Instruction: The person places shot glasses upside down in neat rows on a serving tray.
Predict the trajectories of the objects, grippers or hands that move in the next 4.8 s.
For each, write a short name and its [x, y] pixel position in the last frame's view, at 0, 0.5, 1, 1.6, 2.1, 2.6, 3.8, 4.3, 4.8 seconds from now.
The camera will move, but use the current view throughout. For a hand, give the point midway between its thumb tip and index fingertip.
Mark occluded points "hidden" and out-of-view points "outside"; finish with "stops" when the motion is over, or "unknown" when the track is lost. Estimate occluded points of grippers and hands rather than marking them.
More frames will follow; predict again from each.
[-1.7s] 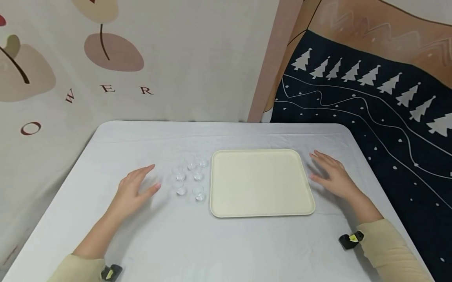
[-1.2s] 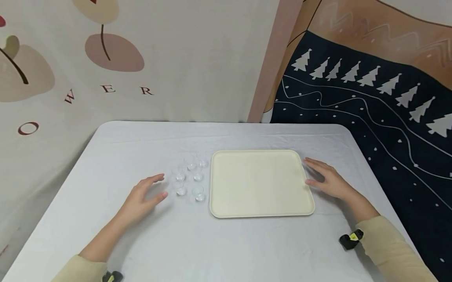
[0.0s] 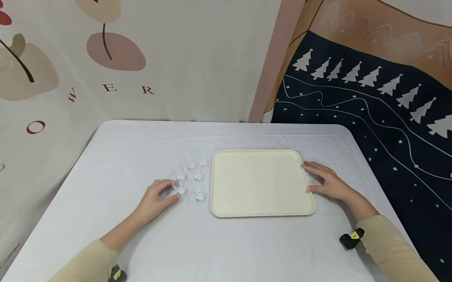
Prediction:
clear shot glass: [179, 187] [180, 187] [179, 188] [175, 188] [175, 183] [183, 179] [219, 167] [238, 165] [256, 165]
left hand: [172, 191] [174, 191] [173, 193] [171, 192] [172, 186] [180, 183] [214, 173] [232, 171] [249, 168]

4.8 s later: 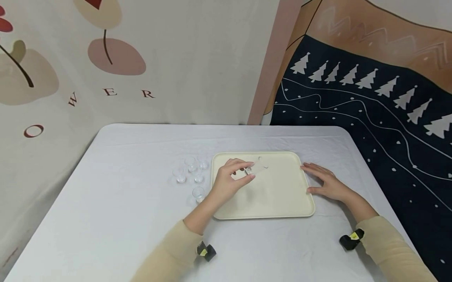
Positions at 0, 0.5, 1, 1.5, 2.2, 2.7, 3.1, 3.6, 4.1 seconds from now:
clear shot glass: [256, 167] [264, 170] [268, 172] [280, 172] [291, 171] [295, 172] stops
left hand: [248, 170] [257, 170] [266, 169] [279, 169] [291, 169] [295, 170] [296, 170] [291, 168] [285, 167]

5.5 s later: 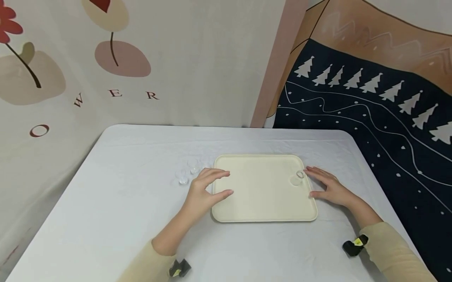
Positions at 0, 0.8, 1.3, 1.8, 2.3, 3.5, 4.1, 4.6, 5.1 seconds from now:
clear shot glass: [201, 197] [201, 197] [201, 197] [200, 197] [200, 198] [215, 188] [229, 184] [244, 180] [255, 178]
left hand: [224, 184] [198, 192] [195, 196] [196, 201] [197, 201] [207, 192] [222, 186] [236, 179] [253, 175]

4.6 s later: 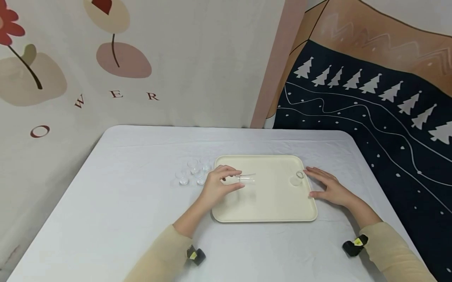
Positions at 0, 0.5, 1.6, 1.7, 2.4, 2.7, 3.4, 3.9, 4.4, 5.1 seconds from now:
clear shot glass: [244, 179] [255, 178] [283, 175] [283, 175] [284, 177] stops
left hand: [236, 179] [254, 175] [282, 172] [283, 173] [284, 175] [284, 174] [278, 171] [273, 172] [262, 175] [236, 179]

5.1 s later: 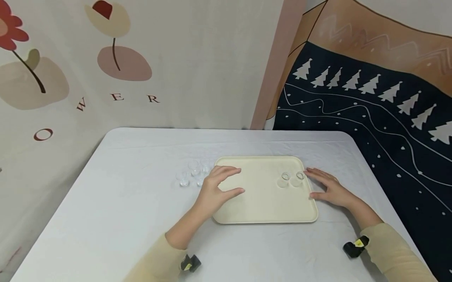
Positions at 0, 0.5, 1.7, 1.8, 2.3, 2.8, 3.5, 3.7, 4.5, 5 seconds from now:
clear shot glass: [183, 180] [183, 180] [183, 180] [183, 180] [182, 179] [181, 179] [179, 178] [178, 178] [181, 174] [193, 173]
left hand: [236, 181] [209, 182] [174, 175] [174, 176] [177, 180] [176, 183] [175, 183] [174, 183] [179, 180] [189, 176]

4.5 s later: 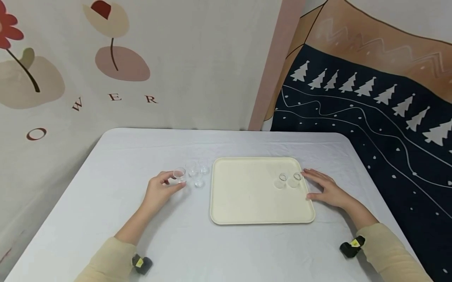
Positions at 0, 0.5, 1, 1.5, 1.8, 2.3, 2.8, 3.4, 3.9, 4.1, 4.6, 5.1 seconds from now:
clear shot glass: [179, 175] [192, 174] [204, 172] [222, 167] [230, 170] [244, 171] [254, 173] [265, 178] stops
left hand: [176, 181] [187, 177] [198, 173] [214, 168] [224, 167] [241, 168] [253, 170] [264, 176] [264, 178] [264, 178] [264, 177] [261, 175]

